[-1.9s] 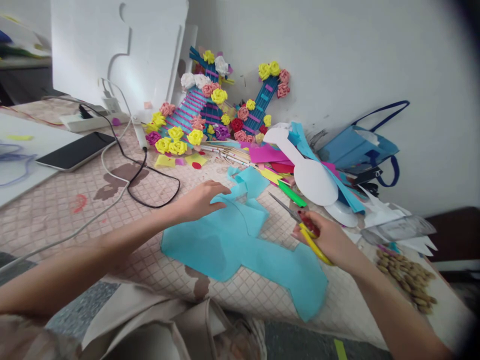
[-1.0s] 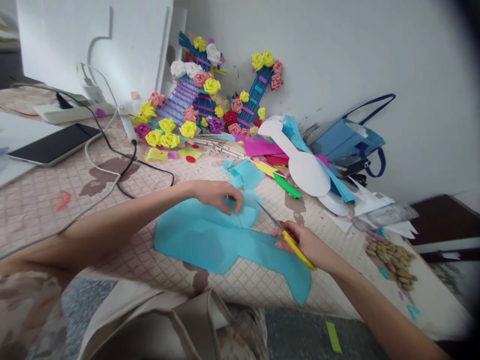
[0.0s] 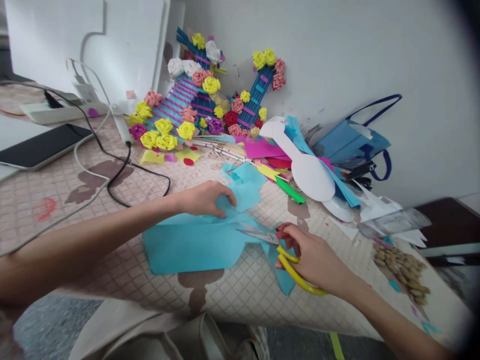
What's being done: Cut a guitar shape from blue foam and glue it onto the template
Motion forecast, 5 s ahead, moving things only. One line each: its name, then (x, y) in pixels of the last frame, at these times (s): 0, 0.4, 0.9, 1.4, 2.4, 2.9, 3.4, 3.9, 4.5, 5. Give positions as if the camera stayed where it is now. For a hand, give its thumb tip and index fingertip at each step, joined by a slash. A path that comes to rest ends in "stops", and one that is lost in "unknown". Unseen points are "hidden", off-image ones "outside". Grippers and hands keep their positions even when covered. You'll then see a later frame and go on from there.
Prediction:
scissors with yellow and red handles: (282, 246) (288, 234) (274, 235) (268, 233) (284, 244) (278, 239) (276, 232) (274, 230) (271, 225) (271, 221)
light blue foam sheet: (214, 240) (214, 235) (210, 236) (209, 234) (205, 248) stops
left hand: (223, 217)/(235, 207) (229, 206)/(232, 193) (226, 206)/(232, 191) (225, 205)/(230, 189) (219, 217)/(233, 204) (220, 208)/(230, 202) (219, 206)/(230, 200) (219, 210)/(232, 206) (222, 204)/(232, 199) (222, 205)/(231, 200)
right hand: (278, 259)/(279, 239) (267, 238)/(271, 232) (250, 241)/(261, 237) (245, 238)/(257, 237) (274, 258)/(277, 240) (277, 250)/(281, 233) (274, 241)/(278, 227) (272, 242)/(276, 226) (270, 234)/(274, 221) (269, 229)/(274, 217)

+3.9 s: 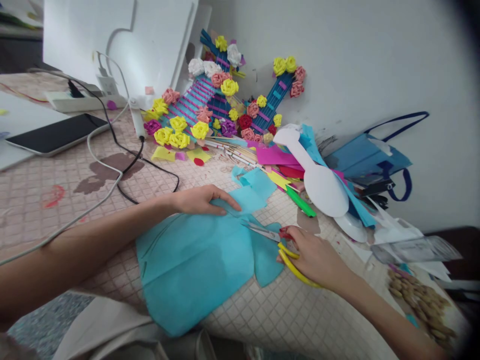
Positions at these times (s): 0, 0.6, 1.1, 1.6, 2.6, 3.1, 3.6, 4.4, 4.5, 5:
scissors with yellow and red handles: (282, 243) (280, 237) (281, 233) (282, 228) (284, 224) (284, 220) (283, 219) (285, 224) (285, 225) (281, 227)
left hand: (227, 216)/(241, 213) (231, 210)/(241, 205) (232, 211)/(241, 206) (230, 215)/(240, 207) (229, 217)/(240, 209) (229, 217)/(240, 210) (229, 218)/(241, 211) (230, 214)/(240, 207) stops
right hand: (279, 255)/(284, 238) (277, 247)/(284, 233) (278, 242)/(284, 229) (282, 236)/(288, 223) (288, 228)/(293, 219) (287, 226)/(295, 215) (288, 224)/(296, 215) (286, 233)/(291, 219) (286, 233)/(291, 220) (278, 237)/(286, 223)

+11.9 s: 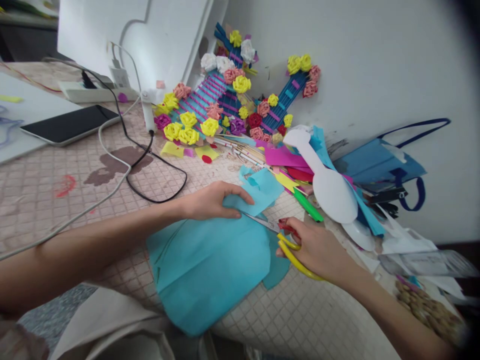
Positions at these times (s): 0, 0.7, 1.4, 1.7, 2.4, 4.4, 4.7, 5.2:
scissors with yellow and red handles: (280, 231) (280, 232) (280, 232) (278, 231) (278, 233) (284, 216) (290, 219) (279, 226)
light blue foam sheet: (216, 259) (215, 260) (213, 262) (214, 262) (213, 263) (234, 252) (240, 247) (235, 240)
left hand: (241, 217)/(253, 205) (242, 218)/(254, 207) (241, 221)/(255, 210) (241, 221)/(255, 209) (241, 222)/(256, 211) (236, 220)/(250, 189) (229, 214)/(227, 210) (224, 194)/(222, 194)
right hand: (275, 244)/(283, 231) (276, 242)/(285, 234) (276, 244)/(285, 233) (274, 242)/(282, 232) (274, 244)/(282, 234) (271, 224)/(276, 216) (277, 228)/(282, 221) (267, 243)/(272, 238)

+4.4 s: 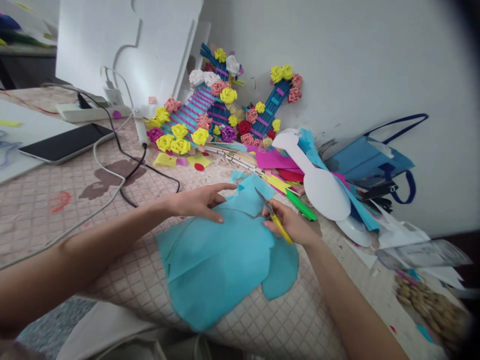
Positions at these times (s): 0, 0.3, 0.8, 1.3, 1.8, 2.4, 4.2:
scissors with yellow and red handles: (275, 217) (281, 220) (269, 228) (275, 230) (281, 213) (299, 208) (281, 239)
light blue foam sheet: (227, 256) (232, 250) (227, 244) (229, 246) (232, 250) (227, 250) (226, 246)
left hand: (226, 224)/(240, 193) (219, 219)/(218, 215) (214, 199)/(213, 199) (220, 203)/(222, 197) (220, 199)/(226, 209) (219, 208)/(233, 210) (222, 207)/(234, 205)
right hand: (262, 225)/(267, 217) (269, 230)/(273, 222) (258, 244)/(264, 239) (264, 242)/(267, 237) (270, 221)/(271, 219) (302, 220)/(280, 214) (278, 251)/(280, 257)

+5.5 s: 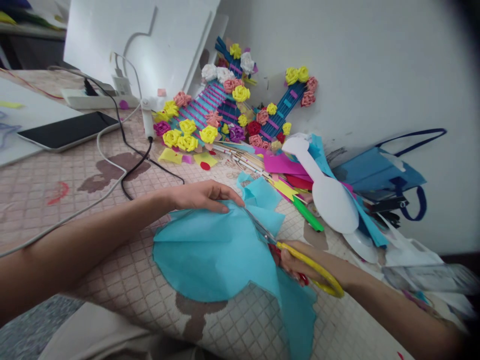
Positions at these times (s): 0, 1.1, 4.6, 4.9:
light blue foam sheet: (234, 254) (234, 254) (238, 245) (239, 247)
left hand: (232, 213)/(244, 209) (230, 214)/(245, 208) (232, 185)/(229, 185) (242, 197)/(241, 191)

